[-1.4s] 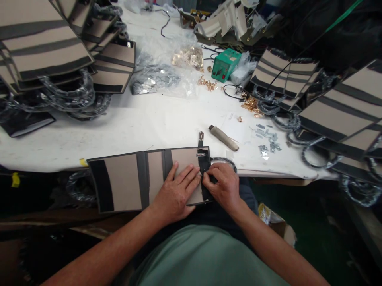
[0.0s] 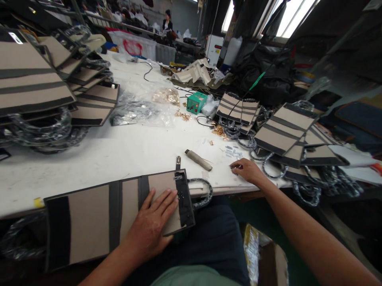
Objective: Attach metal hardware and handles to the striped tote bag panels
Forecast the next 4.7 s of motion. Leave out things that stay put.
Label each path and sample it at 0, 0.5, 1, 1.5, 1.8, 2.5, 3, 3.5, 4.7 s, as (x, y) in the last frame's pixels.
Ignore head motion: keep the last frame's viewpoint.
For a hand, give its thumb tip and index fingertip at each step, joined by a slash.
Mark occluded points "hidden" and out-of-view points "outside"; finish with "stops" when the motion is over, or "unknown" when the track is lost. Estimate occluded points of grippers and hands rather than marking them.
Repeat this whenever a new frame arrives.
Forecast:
tape-wrapped flat hand tool: (198, 160) (198, 160) (198, 160) (198, 160) (198, 160) (198, 160) (198, 160) (201, 150) (182, 184)
small square metal backing plate: (232, 167) (225, 170) (177, 197) (174, 196) (177, 196) (178, 197) (181, 195) (182, 195) (177, 199)
left hand: (178, 230)/(181, 202) (175, 235)/(180, 203) (172, 237)/(177, 204) (171, 237)/(176, 205) (171, 237)/(179, 205) (171, 239)/(182, 203) (173, 237)/(184, 202) stops
right hand: (235, 169)/(232, 167) (224, 172)/(224, 170) (181, 197)/(176, 199) (178, 196)/(173, 198) (179, 195)/(177, 196) (183, 195)/(180, 196) (187, 182)/(185, 179) (197, 152)/(193, 147) (168, 177)/(176, 188)

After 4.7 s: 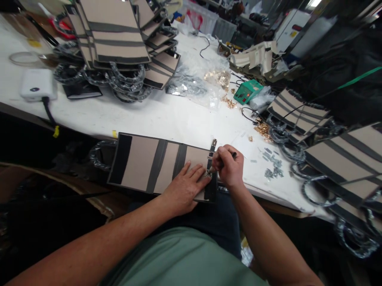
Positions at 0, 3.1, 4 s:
striped black and beige bag panel with handles: (164, 166) (271, 268) (238, 195)
tape-wrapped flat hand tool: (223, 160) (319, 236) (227, 146)
left hand: (197, 197)/(211, 178) (225, 276)/(240, 227) (210, 174)/(207, 175)
right hand: (218, 148)/(219, 161) (312, 252)/(289, 228) (221, 151)/(222, 148)

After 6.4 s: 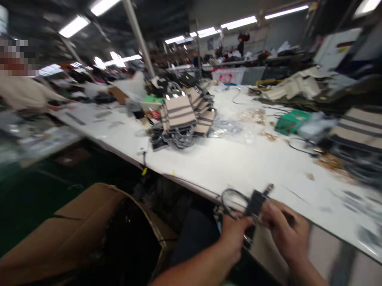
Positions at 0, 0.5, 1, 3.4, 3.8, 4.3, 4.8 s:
striped black and beige bag panel with handles: (319, 254) (324, 258) (322, 259) (266, 239) (325, 259) (310, 259) (305, 259)
tape-wrapped flat hand tool: (276, 218) (268, 209) (288, 213) hidden (268, 218) (325, 212) (351, 213)
left hand: (258, 219)/(251, 220) (255, 216)/(251, 220) (255, 215)/(252, 218) (259, 223)/(263, 205) (256, 211)/(262, 200) (254, 206)/(262, 200) (253, 204)/(258, 198)
right hand: (271, 206)/(270, 222) (263, 196)/(267, 214) (275, 196)/(279, 214) unknown

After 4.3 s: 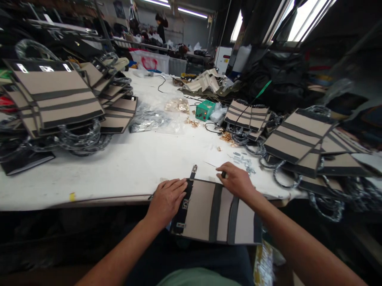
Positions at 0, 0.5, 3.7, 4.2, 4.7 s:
striped black and beige bag panel with handles: (220, 212) (218, 214) hidden hidden (211, 222)
tape-wrapped flat hand tool: (224, 174) (235, 168) hidden hidden (207, 182)
small narrow metal backing plate: hidden (224, 168) hidden hidden (183, 188)
left hand: (183, 193)/(189, 185) (183, 192)/(186, 185) (183, 207)/(177, 203) unknown
right hand: (218, 175)/(216, 172) (228, 169)/(227, 169) unknown

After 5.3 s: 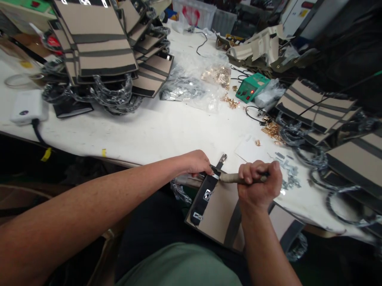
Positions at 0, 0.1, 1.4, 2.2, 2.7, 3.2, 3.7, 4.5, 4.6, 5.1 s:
striped black and beige bag panel with handles: (239, 218) (238, 218) hidden (238, 221) (240, 225) (250, 230) outside (106, 261) (155, 235) (126, 240)
tape-wrapped flat hand tool: (242, 178) (240, 178) (218, 173) (232, 177) (228, 181) (239, 177) (227, 194) outside (166, 271) (205, 202)
small square metal backing plate: (207, 195) (207, 195) (207, 195) (207, 195) (207, 195) (207, 195) (217, 230) hidden hidden hidden
small narrow metal backing plate: (215, 176) (215, 177) hidden (215, 178) (214, 179) (214, 180) (249, 222) hidden hidden hidden
right hand: (276, 162)/(261, 174) (272, 161)/(258, 174) (216, 156)/(215, 173) (239, 158)/(230, 175) (243, 162)/(234, 180) (228, 173)/(227, 177) unknown

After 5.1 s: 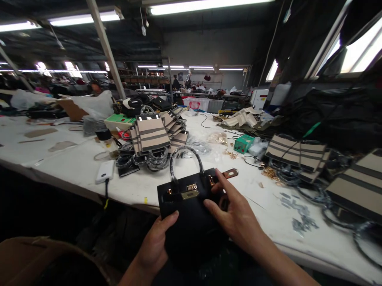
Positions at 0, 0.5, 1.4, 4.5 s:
striped black and beige bag panel with handles: (194, 221) (219, 228) (220, 229) (146, 131)
tape-wrapped flat hand tool: (223, 200) (256, 207) (257, 236) hidden
left hand: (180, 213)/(187, 207) (192, 219)/(201, 216) (186, 202)/(194, 196) (215, 207)/(217, 207)
right hand: (211, 202)/(215, 174) (242, 199)/(240, 183) (242, 200)/(239, 191) unknown

